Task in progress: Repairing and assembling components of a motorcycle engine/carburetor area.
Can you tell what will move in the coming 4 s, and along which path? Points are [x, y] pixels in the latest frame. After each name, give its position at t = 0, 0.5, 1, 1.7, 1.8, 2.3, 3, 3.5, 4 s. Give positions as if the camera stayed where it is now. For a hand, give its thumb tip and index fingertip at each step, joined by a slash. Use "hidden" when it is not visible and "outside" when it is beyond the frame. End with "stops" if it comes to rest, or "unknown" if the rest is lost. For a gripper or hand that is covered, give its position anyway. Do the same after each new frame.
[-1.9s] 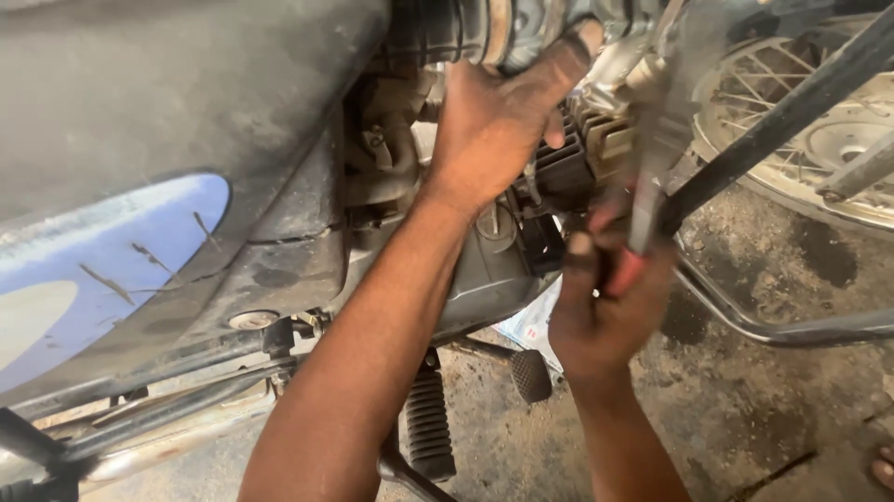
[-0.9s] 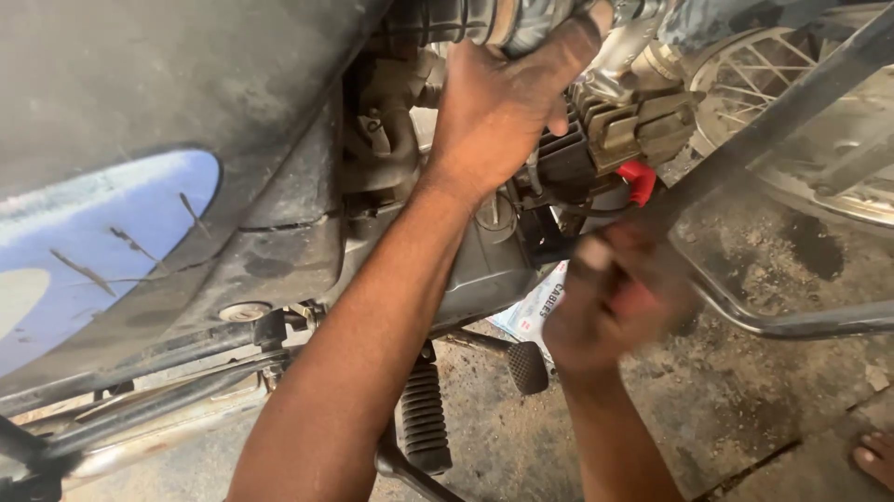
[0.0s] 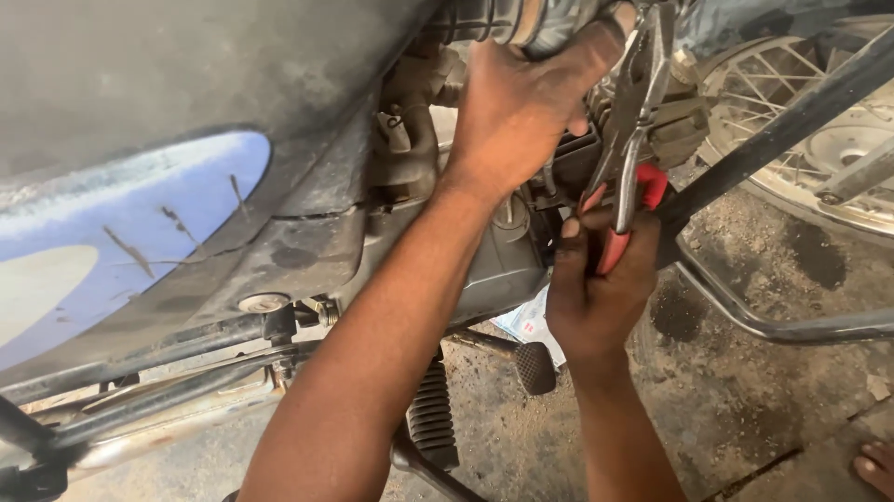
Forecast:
red-handled pliers: [633, 125] [634, 127] [641, 125] [643, 132] [734, 247] [639, 133] [648, 121] [729, 277] [607, 379]
left hand: [605, 49]/[610, 44] [612, 52]/[606, 45] [619, 30]/[630, 10] [614, 39]/[613, 52] [621, 29]/[623, 12] [620, 36]/[621, 55] [617, 46]/[576, 121] [629, 23]/[621, 14] [639, 27]/[617, 38]
right hand: [576, 225]/[597, 218] [575, 223]/[593, 221] [578, 228]/[599, 222] [589, 231]/[618, 207] [627, 242]/[690, 209] [605, 245]/[601, 242] [599, 235]/[607, 229] [633, 296]/[666, 297] [612, 373]/[635, 367]

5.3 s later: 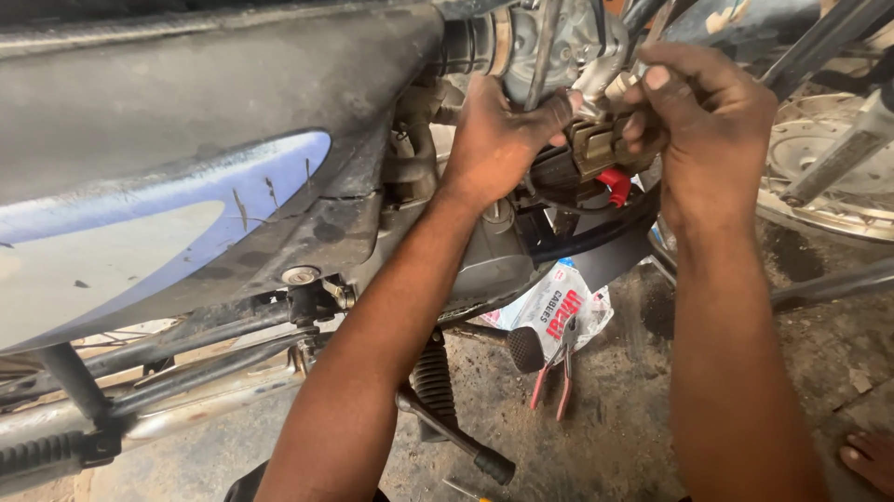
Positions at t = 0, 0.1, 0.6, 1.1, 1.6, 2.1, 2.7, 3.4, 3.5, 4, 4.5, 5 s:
small silver bolt: [638, 70] [628, 79] hidden hidden hidden [579, 61] [586, 65] [638, 115] [647, 123] [693, 168] hidden hidden
small silver bolt: hidden hidden hidden hidden [669, 133] hidden hidden [632, 148] [639, 149] [678, 176] hidden hidden
left hand: [583, 99]/[569, 106] [583, 98]/[568, 109] [569, 105]/[555, 112] [572, 109]/[563, 113] [589, 111]/[576, 97] [565, 96]/[569, 88] [573, 98]/[573, 89] [582, 110]/[571, 85] [575, 111]/[527, 81] [632, 305]/[654, 231] [760, 272]/[738, 255] [598, 118]/[579, 141]
right hand: [650, 71]/[653, 51] [645, 66]/[640, 56] [648, 79]/[645, 33] [677, 77]/[675, 66] [667, 130]/[667, 90] [585, 81]/[579, 82] [604, 71]/[600, 61] [653, 110]/[642, 86] [669, 133]/[653, 90] [716, 182]/[664, 111] [751, 151]/[701, 108] [630, 125]/[628, 104]

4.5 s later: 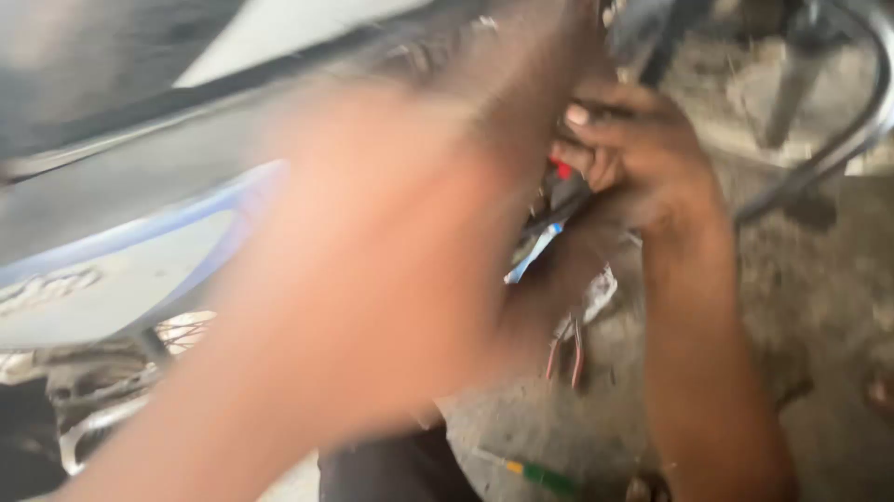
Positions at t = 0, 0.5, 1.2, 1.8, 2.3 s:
left hand: [522, 200]/[520, 192] [492, 108]/[486, 128] [480, 166]/[477, 78] [493, 81]/[504, 7] [498, 89]/[480, 72]
right hand: [586, 111]/[557, 84] [530, 107]/[532, 90] [523, 86]/[506, 65] [535, 81]/[515, 62] [547, 86]/[532, 70]

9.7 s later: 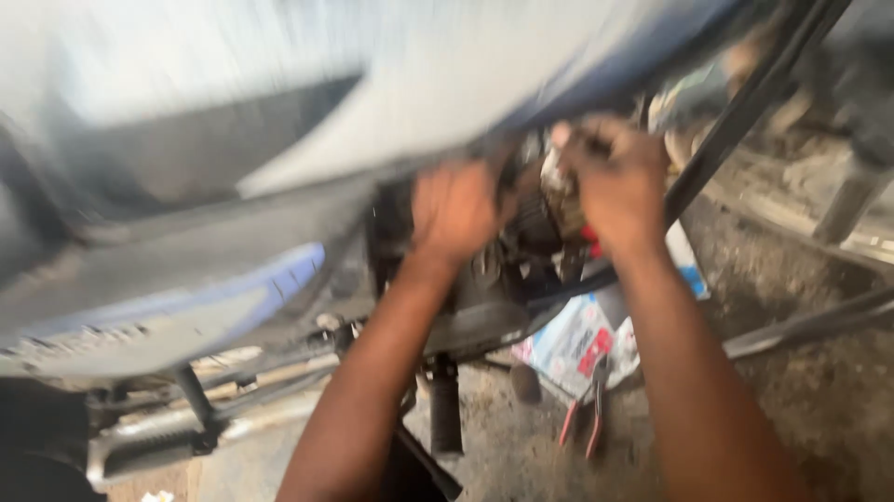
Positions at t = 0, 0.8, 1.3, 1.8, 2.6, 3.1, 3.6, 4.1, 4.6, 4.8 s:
small silver bolt: hidden hidden hidden hidden [562, 240] [544, 238] [527, 237] hidden hidden hidden
left hand: [515, 193]/[511, 137] [522, 191]/[488, 167] [524, 174]/[503, 147] [521, 177]/[525, 135] [539, 231]/[495, 220] [503, 233]/[495, 228] [483, 242]/[490, 211] [521, 159]/[502, 175] [528, 189]/[503, 132] [509, 202]/[503, 128]
right hand: [555, 131]/[561, 143] [547, 176]/[544, 166] [552, 153]/[556, 146] [564, 162]/[566, 131] [570, 239]/[571, 226] [545, 219]/[540, 217] [540, 239]/[535, 227] [576, 130]/[576, 128] [555, 131]/[555, 111] [560, 131]/[562, 109]

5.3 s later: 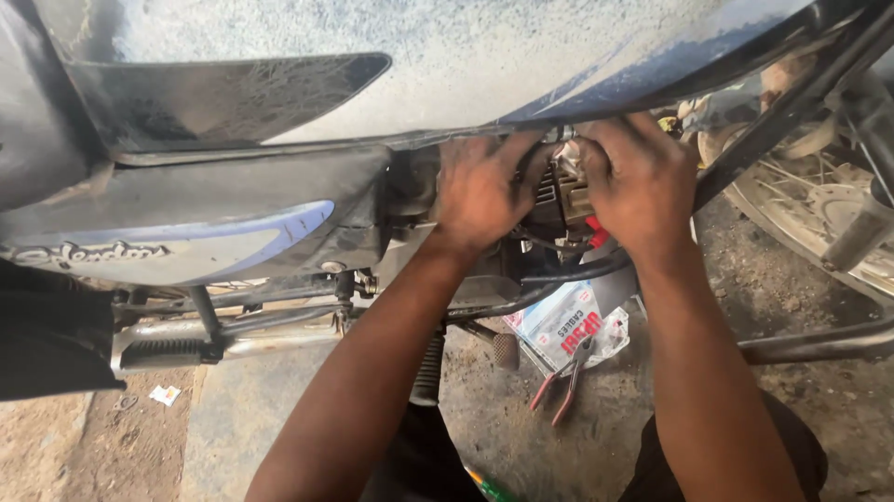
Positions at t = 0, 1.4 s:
right hand: [586, 141]/[583, 129] [516, 264]/[505, 268]

